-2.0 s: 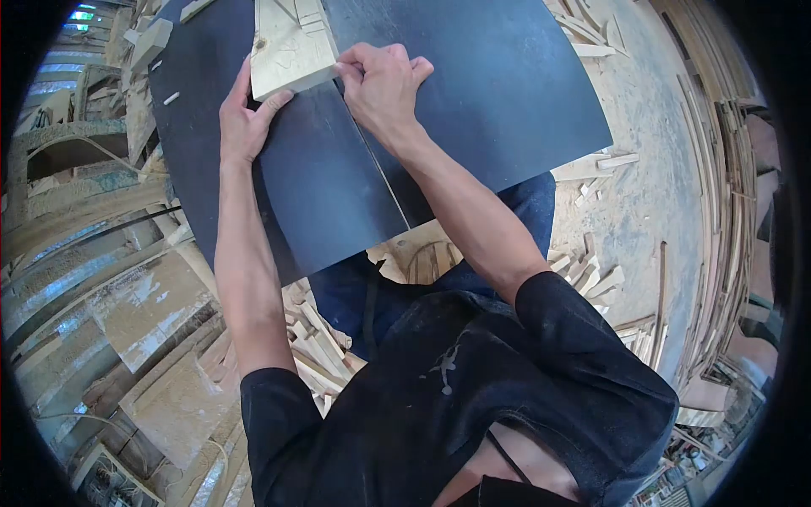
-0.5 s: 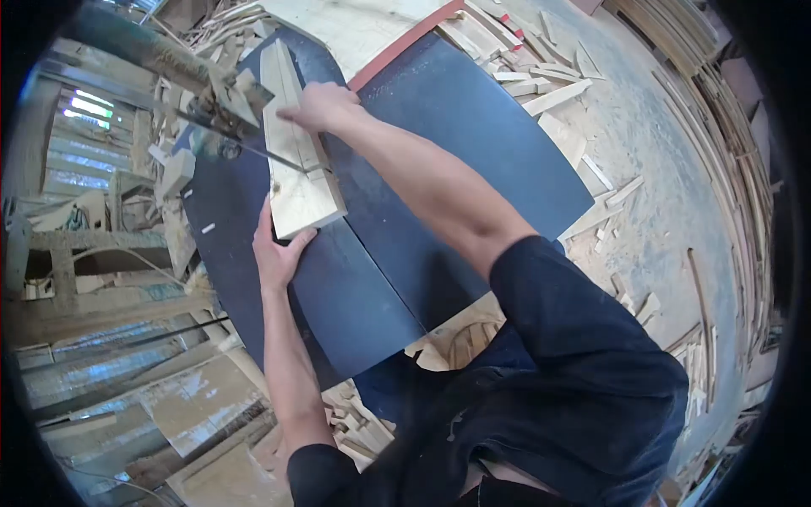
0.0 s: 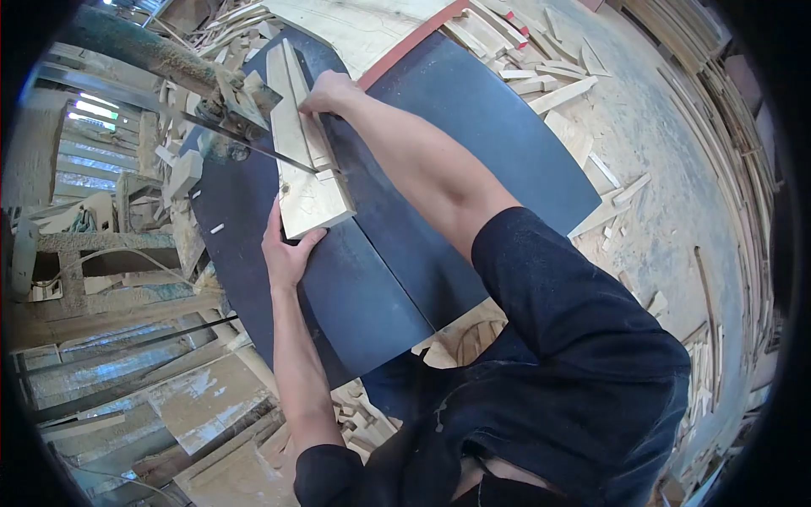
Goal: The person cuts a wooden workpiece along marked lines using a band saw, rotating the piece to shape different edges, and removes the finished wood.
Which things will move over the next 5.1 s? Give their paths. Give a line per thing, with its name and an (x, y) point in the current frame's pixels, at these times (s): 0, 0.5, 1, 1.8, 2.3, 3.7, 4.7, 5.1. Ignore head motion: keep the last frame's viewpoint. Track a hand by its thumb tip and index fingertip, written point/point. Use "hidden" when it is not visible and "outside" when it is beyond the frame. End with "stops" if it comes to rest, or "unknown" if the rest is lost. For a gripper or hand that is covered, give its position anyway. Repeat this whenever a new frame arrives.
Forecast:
tapered wooden workpiece with a knot: (300, 158) (299, 160) (298, 164) (298, 171) (298, 173) (312, 235) (432, 331) (430, 318)
thick wedge-shaped wood offcut: (308, 109) (316, 95) hidden hidden hidden hidden hidden hidden
right hand: (305, 113)/(323, 101) (306, 78)/(319, 74) unknown

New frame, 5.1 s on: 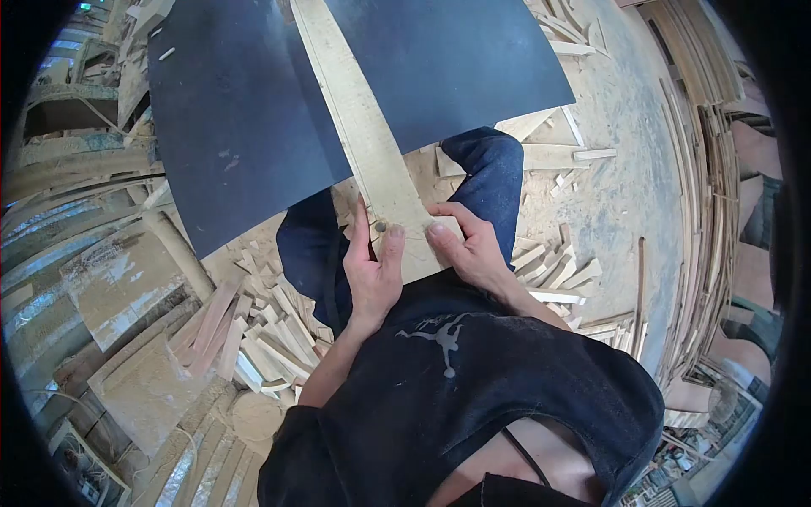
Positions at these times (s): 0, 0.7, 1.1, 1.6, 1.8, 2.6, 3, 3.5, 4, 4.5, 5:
tapered wooden workpiece with a knot: (367, 150) (374, 151) (373, 147) (370, 139) (372, 137) (372, 124) (366, 138) (363, 126) (360, 120) (361, 115) (357, 103)
left hand: (396, 228)/(366, 195) (407, 229)/(373, 195) (406, 225)/(371, 193) (402, 219)/(368, 186) (411, 218)/(373, 185) (411, 201)/(378, 169) (401, 220)/(365, 187) (393, 207)/(360, 176) (393, 204)/(359, 173) (394, 192)/(361, 164) (391, 179)/(359, 153)
right hand: (432, 228)/(430, 214) (440, 228)/(437, 213) (437, 225)/(435, 211) (433, 220)/(432, 207) (444, 216)/(440, 205) (444, 199)/(439, 188) (432, 221)/(429, 207) (427, 207)/(425, 198) (428, 204)/(424, 196) (428, 196)/(427, 186) (425, 182)/(423, 174)

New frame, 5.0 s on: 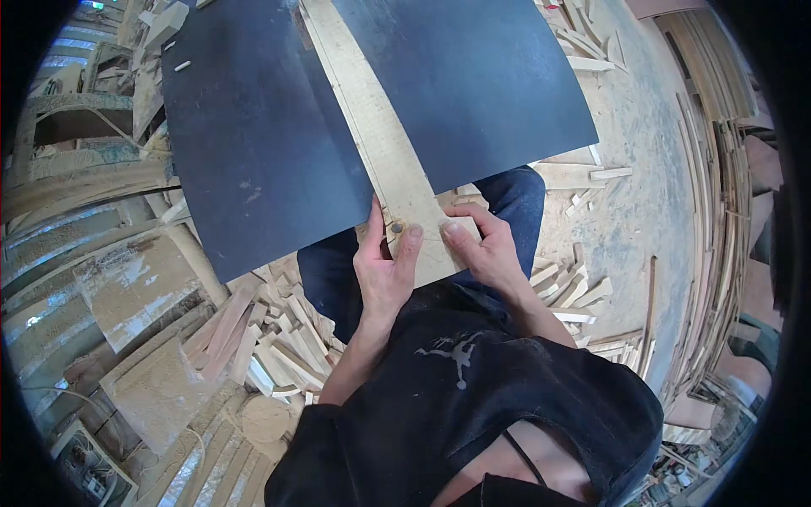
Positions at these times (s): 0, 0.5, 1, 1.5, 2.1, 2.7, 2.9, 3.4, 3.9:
tapered wooden workpiece with a knot: (383, 143) (382, 136) (390, 152) (384, 138) (382, 131) (382, 140) (379, 131) (376, 121) (374, 114)
left hand: (416, 227)/(383, 194) (414, 215)/(377, 185) (423, 277)/(364, 206) (429, 265)/(372, 184) (422, 254)/(369, 173) (423, 266)/(369, 184) (419, 260)/(366, 176) (418, 251)/(363, 161) (414, 242)/(359, 150)
right hand: (448, 227)/(446, 216) (445, 215)/(444, 207) (455, 249)/(476, 183) (454, 262)/(443, 189) (451, 251)/(438, 174) (458, 254)/(425, 175) (455, 246)/(422, 167) (452, 239)/(418, 153) (451, 228)/(415, 143)

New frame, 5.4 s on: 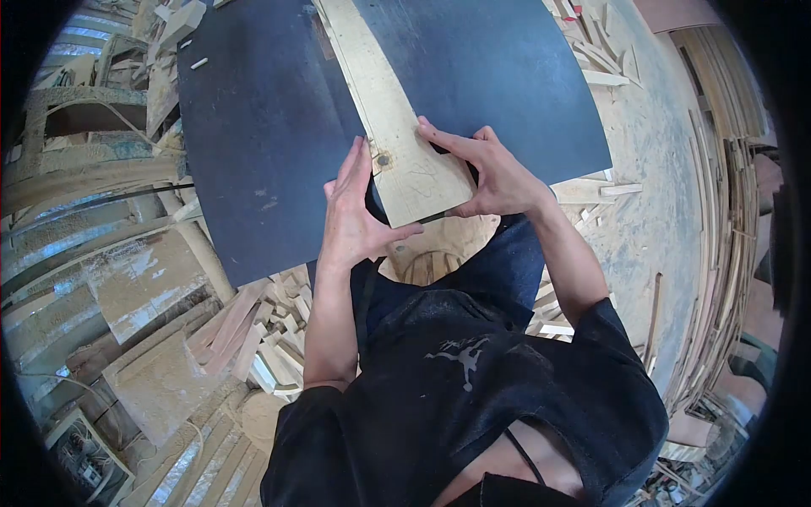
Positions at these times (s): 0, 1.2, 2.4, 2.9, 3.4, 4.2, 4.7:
tapered wooden workpiece with a knot: (381, 104) (375, 81) (371, 61) (370, 68) (369, 62) (365, 52) (362, 46)
thin curved wood strip: hidden hidden hidden (327, 23) (324, 18) (322, 11) (320, 5)
left hand: (417, 229)/(367, 137) (405, 195)/(357, 111) (311, 91)/(306, 71) outside outside outside outside
right hand: (453, 218)/(420, 127) (443, 181)/(407, 93) (433, 152)/(406, 82) (431, 149)/(409, 82) (425, 141)/(406, 75) (419, 120)/(397, 59) (416, 111)/(394, 48)

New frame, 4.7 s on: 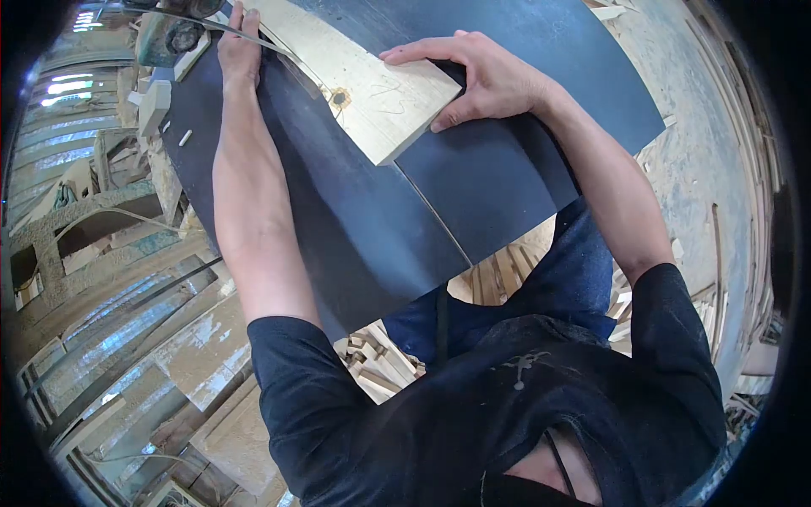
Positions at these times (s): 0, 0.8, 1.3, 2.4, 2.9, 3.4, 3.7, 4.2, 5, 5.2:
tapered wooden workpiece with a knot: (346, 68) (342, 67) (344, 75) (334, 64) (335, 59) (330, 58) stops
thin curved wood strip: (278, 42) (276, 40) (279, 43) (268, 38) (264, 35) stops
left hand: (251, 12)/(238, 7) (248, 8)/(236, 3) (252, 9)/(240, 3) (242, 5)/outside stops
right hand: (437, 130)/(382, 63) (434, 109)/(369, 47) (438, 126)/(373, 61) (432, 103)/(361, 48) (435, 95)/(364, 45) (421, 95)/(364, 36) (418, 94)/(363, 34) stops

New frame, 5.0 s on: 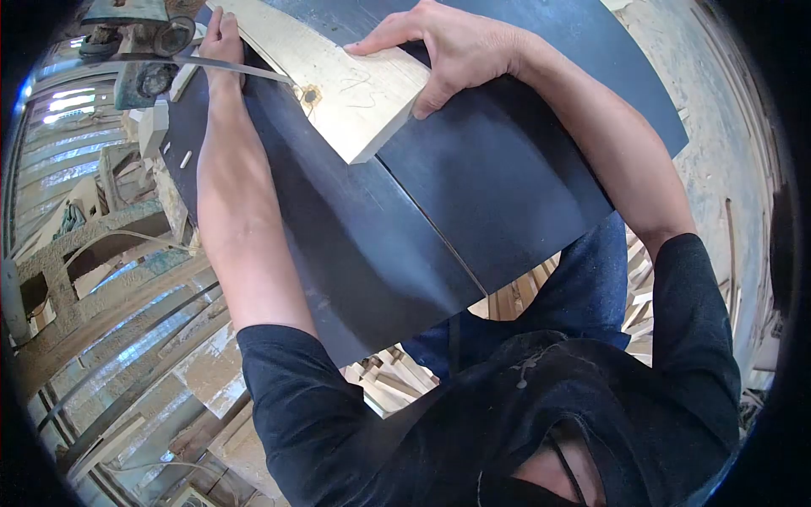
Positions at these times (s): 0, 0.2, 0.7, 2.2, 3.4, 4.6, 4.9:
tapered wooden workpiece with a knot: (322, 68) (323, 69) (319, 66) (316, 59) (523, 238) (625, 333) (585, 309)
thin curved wood strip: (252, 48) (251, 48) (250, 48) (252, 49) (260, 205) (451, 337) (301, 327)
left hand: (226, 16)/(217, 11) (231, 14)/(218, 12) (226, 15)/(216, 13) (224, 19)/(218, 18) (243, 169)/(247, 163) (428, 374)/(428, 355) (278, 341)/(287, 324)
right hand: (420, 112)/(357, 47) (422, 110)/(356, 45) (418, 101)/(352, 40) (419, 93)/(349, 41) (573, 350)/(568, 289) (618, 417)/(638, 376) (573, 394)/(596, 369)

